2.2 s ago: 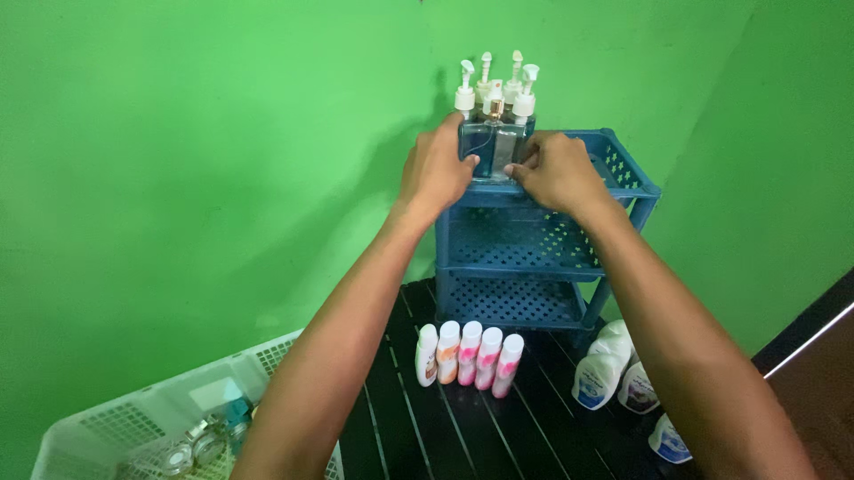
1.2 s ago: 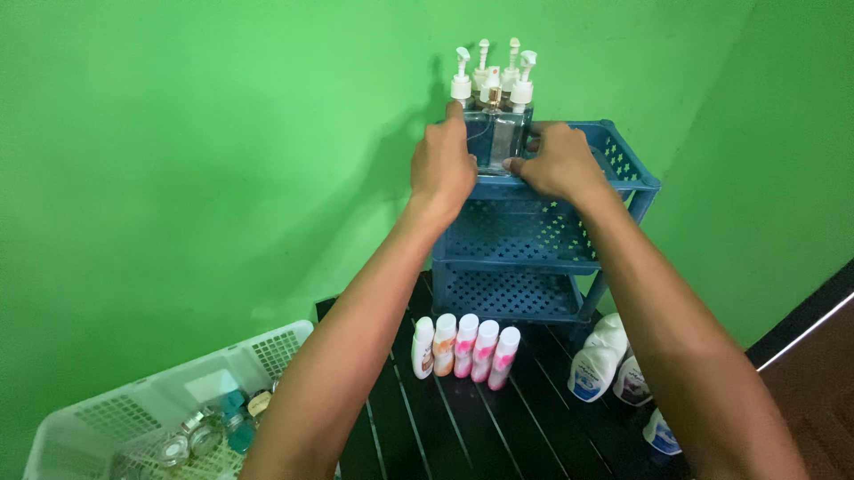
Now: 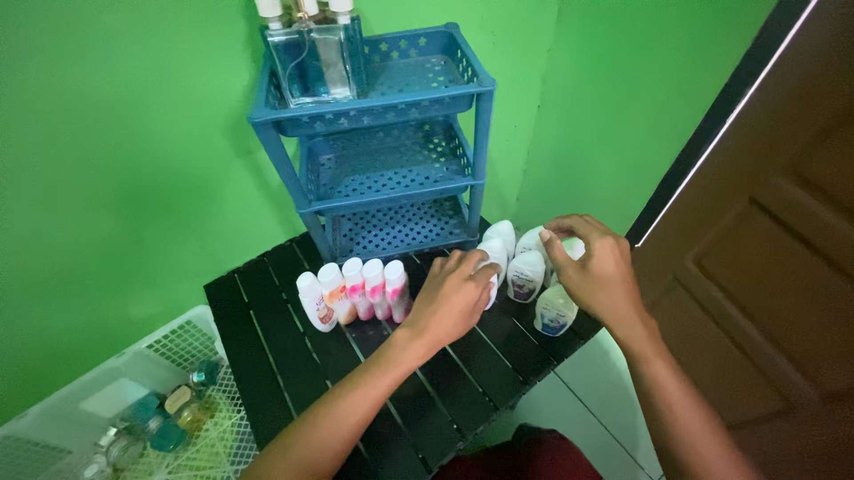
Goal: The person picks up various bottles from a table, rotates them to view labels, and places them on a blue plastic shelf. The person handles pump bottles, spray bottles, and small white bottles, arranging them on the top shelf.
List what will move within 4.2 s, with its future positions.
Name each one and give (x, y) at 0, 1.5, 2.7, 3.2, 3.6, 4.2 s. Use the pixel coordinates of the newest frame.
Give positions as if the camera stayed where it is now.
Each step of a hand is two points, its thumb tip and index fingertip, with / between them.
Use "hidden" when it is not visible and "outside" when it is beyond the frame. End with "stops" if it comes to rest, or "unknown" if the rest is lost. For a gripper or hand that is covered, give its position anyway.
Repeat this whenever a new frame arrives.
white lotion bottle with blue label: (499, 239) (499, 239) (499, 239) (508, 240) (519, 210) (483, 201)
left hand: (489, 289)/(497, 272) (483, 270)/(486, 247) (500, 258)/(501, 229) (492, 258)/(497, 220) (485, 232)/(488, 205) (470, 212)/(479, 217)
right hand: (545, 234)/(551, 223) (558, 230)/(561, 219) (523, 235)/(524, 213) (511, 237)/(504, 220) (532, 194)/(529, 177) (497, 161)/(493, 141)

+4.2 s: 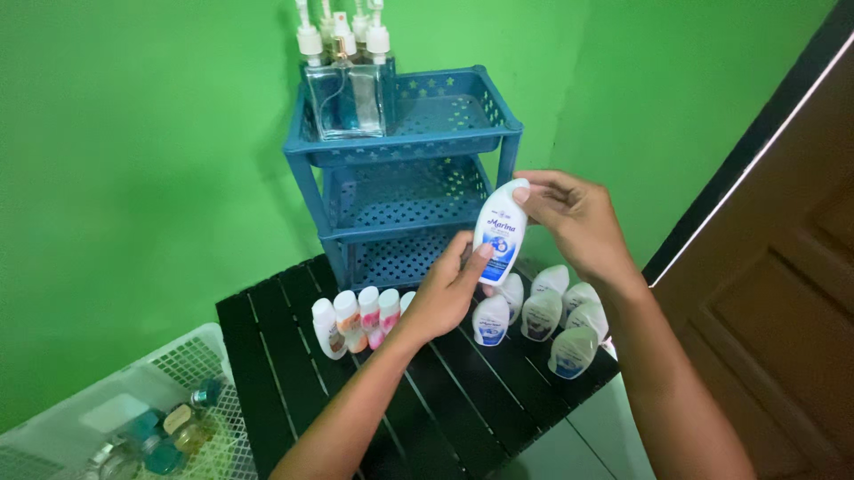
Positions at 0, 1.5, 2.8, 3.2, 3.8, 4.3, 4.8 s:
white lotion bottle with blue label: (500, 233) (420, 35) (425, 72) (417, 78) (404, 88) (398, 80) (394, 76)
left hand: (489, 246)/(497, 251) (334, 98)/(326, 57) (371, 139)/(358, 99) (371, 140)/(366, 108) (377, 149)/(373, 126) stops
right hand: (518, 198)/(514, 177) (408, 47)/(407, 35) (411, 81)/(408, 84) (401, 56)/(400, 63) (397, 88)/(404, 89) (392, 109)/(400, 91) (400, 105)/(395, 95)

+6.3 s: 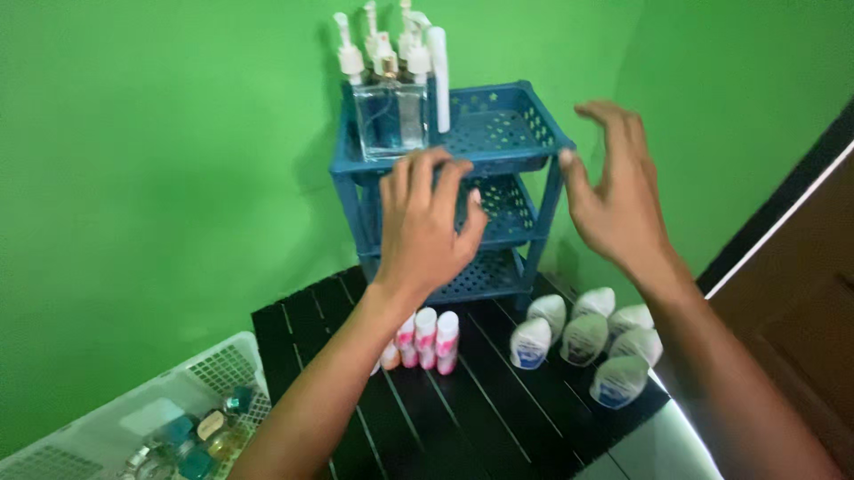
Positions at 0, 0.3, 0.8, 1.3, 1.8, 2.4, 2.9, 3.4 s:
white lotion bottle with purple label: (594, 304) (594, 304) (594, 304) (594, 304) (593, 302) (603, 254) (577, 241) (547, 157)
left hand: (475, 201)/(466, 167) (543, 278)/(539, 248) (570, 310)/(568, 285) (577, 308)/(576, 282) (574, 307)/(574, 280) (589, 275)/(579, 245) (559, 255)/(577, 258) (508, 169)/(539, 196)
right hand: (568, 157)/(585, 111) (599, 265)/(605, 229) (626, 307)/(623, 277) (602, 310)/(598, 285) (603, 307)/(591, 286) (628, 235)/(620, 202) (608, 230)/(592, 209) (567, 168)/(537, 143)

